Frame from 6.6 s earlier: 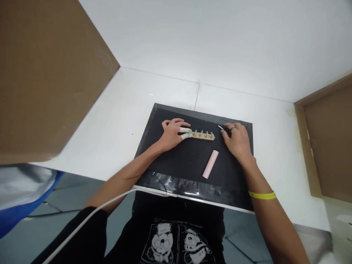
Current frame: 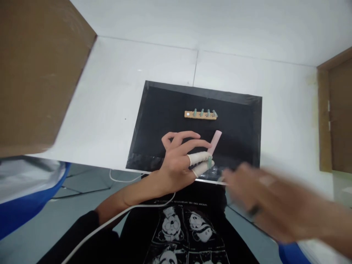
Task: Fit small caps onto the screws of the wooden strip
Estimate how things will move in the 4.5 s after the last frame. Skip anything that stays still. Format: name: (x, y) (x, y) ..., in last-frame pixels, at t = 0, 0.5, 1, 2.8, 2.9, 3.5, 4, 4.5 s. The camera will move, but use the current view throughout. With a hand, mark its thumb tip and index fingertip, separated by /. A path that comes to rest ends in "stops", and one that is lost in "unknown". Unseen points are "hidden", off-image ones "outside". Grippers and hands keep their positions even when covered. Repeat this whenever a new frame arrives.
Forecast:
small silver metal rod: (221, 178) (237, 155) (238, 148) (223, 167) (216, 172) (222, 166) (238, 146) (235, 145)
right hand: (253, 186)/(240, 164) (223, 211)/(213, 186) (238, 204)/(227, 180) (255, 176)/(239, 162) (241, 188)/(230, 177) (222, 206)/(210, 183) (220, 206)/(212, 186) (238, 177)/(222, 165)

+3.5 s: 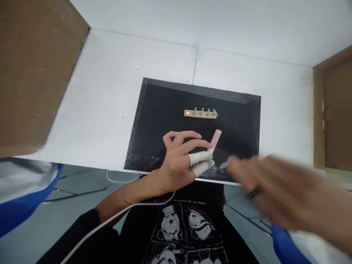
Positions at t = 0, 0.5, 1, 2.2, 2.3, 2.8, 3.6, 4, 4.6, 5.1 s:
small silver metal rod: (224, 166) (240, 146) (238, 144) (214, 147) (216, 146) (221, 144) stops
small teal cap: (210, 161) (208, 159) (207, 161) (187, 111) (187, 111) (187, 111) (187, 111) (187, 111) (187, 110) hidden
left hand: (211, 157)/(209, 160) (210, 157)/(208, 160) (210, 158)/(207, 160) (188, 116)/(187, 113) (188, 118)/(188, 108) (184, 127)/(193, 98) (194, 121)/(193, 107) (195, 118)/(194, 109) (195, 115)/(193, 108) (193, 112)/(194, 108)
right hand: (225, 205)/(213, 183) (223, 206)/(215, 186) (242, 177)/(225, 165) (219, 148)/(216, 150) (220, 148)/(216, 149) (225, 147)/(221, 146) (222, 146)/(218, 145) stops

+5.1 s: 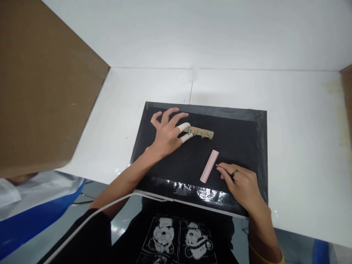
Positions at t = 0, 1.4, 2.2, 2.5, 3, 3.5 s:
small teal cap: (189, 131) (180, 145) stops
left hand: (189, 132)/(189, 128) (180, 147)/(179, 143) (178, 152)/(176, 141) (178, 152)/(178, 142) (179, 152)/(178, 139) (179, 149)/(179, 142)

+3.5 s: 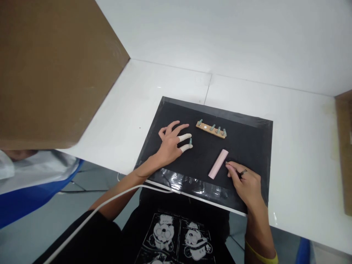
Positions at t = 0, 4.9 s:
small silver metal rod: (227, 163) (200, 214)
small teal cap: (190, 142) (205, 177)
left hand: (189, 144)/(191, 138) (204, 172)/(206, 175)
right hand: (228, 167)/(225, 166) (218, 218)/(207, 204)

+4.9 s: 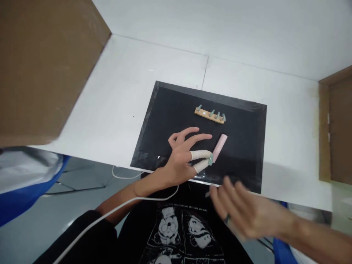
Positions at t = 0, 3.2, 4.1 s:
small silver metal rod: (208, 194) (227, 157) (230, 151)
right hand: (226, 195)/(214, 184) (254, 194)/(240, 173) (248, 169)/(237, 154)

